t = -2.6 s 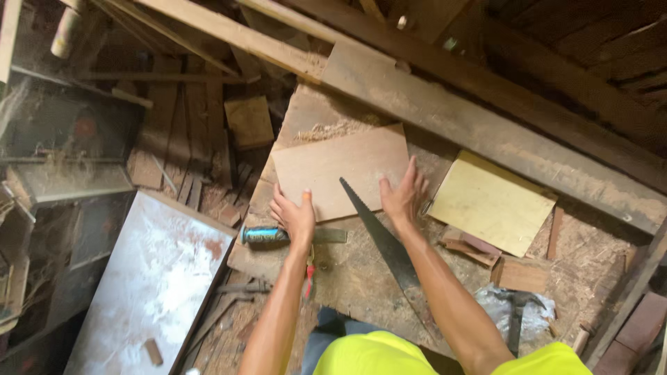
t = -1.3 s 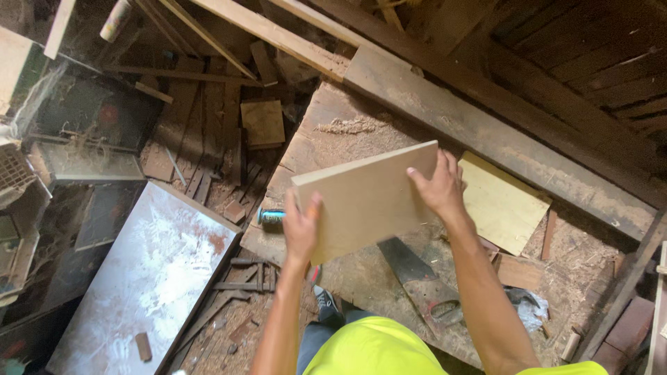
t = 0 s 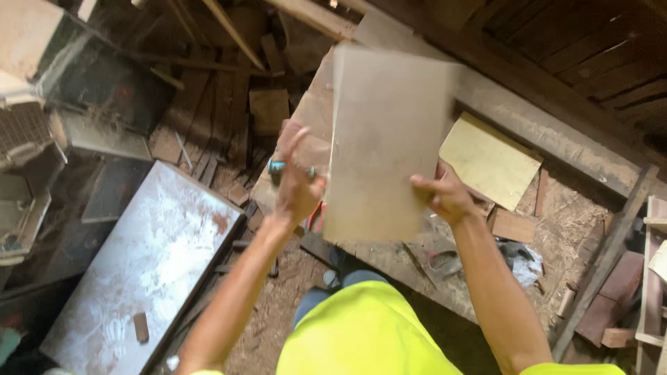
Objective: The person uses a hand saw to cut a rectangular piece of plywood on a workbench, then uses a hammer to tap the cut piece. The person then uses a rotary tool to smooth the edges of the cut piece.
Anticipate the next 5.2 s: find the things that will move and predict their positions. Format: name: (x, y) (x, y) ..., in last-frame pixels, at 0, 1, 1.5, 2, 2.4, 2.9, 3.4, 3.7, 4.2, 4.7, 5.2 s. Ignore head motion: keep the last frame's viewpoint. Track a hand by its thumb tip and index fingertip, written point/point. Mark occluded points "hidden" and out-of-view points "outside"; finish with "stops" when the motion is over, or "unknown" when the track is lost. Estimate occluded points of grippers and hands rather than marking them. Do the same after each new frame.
light brown rectangular plywood board: (386, 144) (359, 198) (337, 250) (333, 264) (341, 255) (336, 247) (327, 245) (326, 245) (335, 251) (333, 251) (341, 256)
hand saw with wooden handle: (425, 242) (425, 242) (425, 242) (425, 242) (425, 242) (397, 223) (426, 218) (367, 202) (301, 275) (300, 278) (289, 279)
left hand: (324, 170)/(307, 131) (328, 218)/(326, 210) (337, 279)/(331, 256) (308, 298)/(306, 291) (297, 273)/(298, 294) (299, 274)/(297, 268) (288, 269)/(285, 267) (291, 267)/(285, 265) (295, 268)/(289, 265) (294, 269)/(292, 272) (300, 270)/(298, 280)
right hand: (415, 180)/(410, 158) (395, 193)/(387, 188) (373, 230)/(372, 214) (314, 273)/(306, 271) (406, 269)/(415, 267) (430, 301)/(429, 272) (463, 273)/(463, 263) (414, 249)/(410, 250) (326, 295)/(341, 301) (330, 305)/(342, 312) (316, 303)/(333, 307)

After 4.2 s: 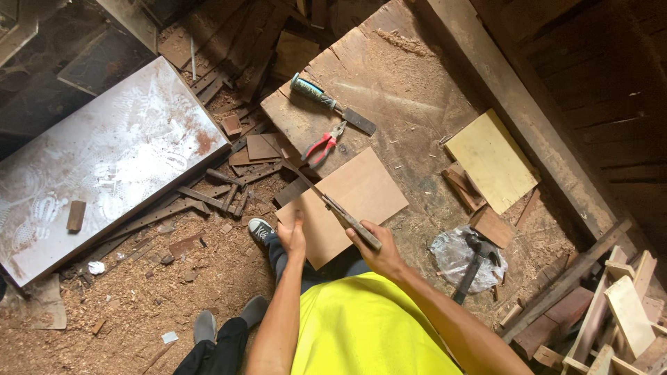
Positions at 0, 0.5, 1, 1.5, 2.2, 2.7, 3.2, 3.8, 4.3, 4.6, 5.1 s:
light brown rectangular plywood board: (342, 207) (339, 207) (345, 214) (344, 215) (344, 220) (345, 221) (343, 217) stops
hand saw with wooden handle: (331, 204) (325, 205) (313, 198) (312, 204) (314, 203) (307, 200) (308, 197) (310, 205) stops
left hand: (299, 211)/(290, 210) (297, 213)/(290, 218) (302, 216)/(293, 227) (300, 219)/(294, 224) (302, 220)/(295, 225) (303, 222)/(294, 230) (301, 219)/(294, 222) stops
right hand: (349, 231)/(360, 242) (351, 241)/(357, 252) (344, 232)/(356, 242) (343, 233)/(354, 247) (345, 232)/(359, 248) (341, 227)/(353, 236) (336, 223)/(348, 236) (343, 238)/(355, 251) stops

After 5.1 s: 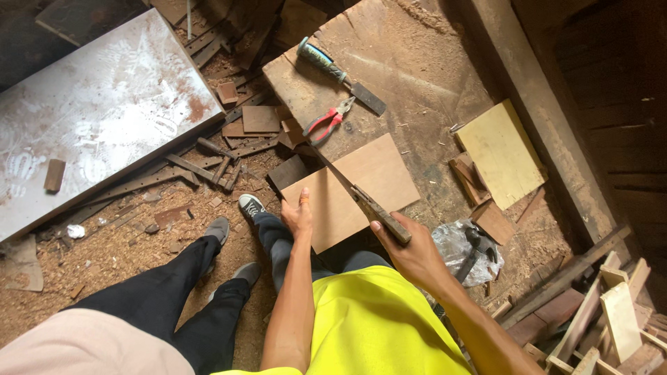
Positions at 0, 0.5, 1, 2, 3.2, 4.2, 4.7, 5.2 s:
hand saw with wooden handle: (354, 191) (353, 190) (350, 182) (344, 186) (349, 188) (345, 185) (367, 208) (339, 183)
left hand: (307, 189)/(296, 193) (308, 190)/(296, 195) (305, 190)/(294, 194) (310, 195)/(300, 200) (312, 198)/(302, 205) stops
right hand: (372, 226)/(383, 238) (371, 223)/(380, 233) (367, 210)/(381, 225) (360, 217)/(369, 230) (370, 225)/(380, 233) (366, 220)/(374, 226) (395, 244)/(407, 267) (357, 207)/(373, 229)

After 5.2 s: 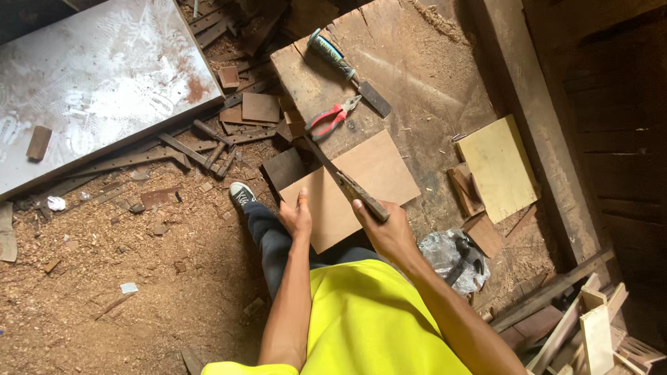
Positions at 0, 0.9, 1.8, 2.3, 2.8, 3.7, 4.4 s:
hand saw with wooden handle: (340, 178) (347, 181) (380, 168) (397, 170) (353, 209) (337, 181) (330, 178)
right hand: (356, 204)/(369, 227) (372, 217)/(380, 232) (415, 242)/(424, 248) (430, 233)/(423, 237) (387, 248)/(389, 260) (356, 211)/(365, 231) (346, 211)/(354, 224)

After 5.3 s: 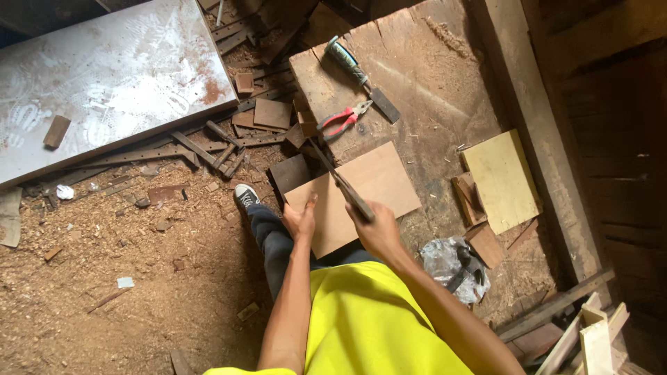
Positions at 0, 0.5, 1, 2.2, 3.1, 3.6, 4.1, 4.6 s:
hand saw with wooden handle: (336, 177) (351, 195) (370, 216) (333, 170) (341, 174) (348, 189) (362, 197) (350, 192)
right hand: (349, 205)/(357, 219) (366, 230)/(371, 235) (394, 266)/(391, 265) (342, 192)/(354, 211) (353, 205)/(362, 221) (361, 220)/(376, 239) (381, 232)/(386, 249) (367, 227)/(379, 244)

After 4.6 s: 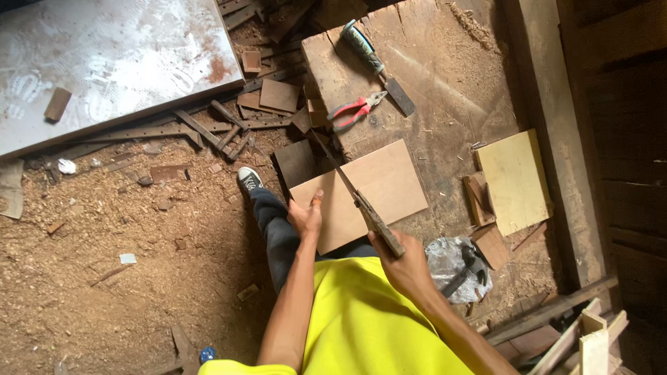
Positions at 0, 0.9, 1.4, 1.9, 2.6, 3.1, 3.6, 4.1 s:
light brown rectangular plywood board: (360, 196) (365, 199) (368, 198) (350, 178) (365, 209) (365, 195) stops
hand saw with wooden handle: (356, 196) (366, 194) (360, 180) (363, 218) (370, 207) (358, 187) (369, 192) (369, 205)
left hand: (321, 189)/(304, 193) (331, 189)/(313, 193) (332, 190)/(314, 194) (312, 179)/(298, 189) (330, 190)/(311, 193) stops
right hand: (372, 233)/(383, 251) (379, 229)/(387, 251) (373, 215)/(381, 236) (392, 271)/(400, 292) (385, 245)/(391, 262) (374, 226)/(379, 244) (384, 234)/(390, 253) (388, 246)/(399, 265)

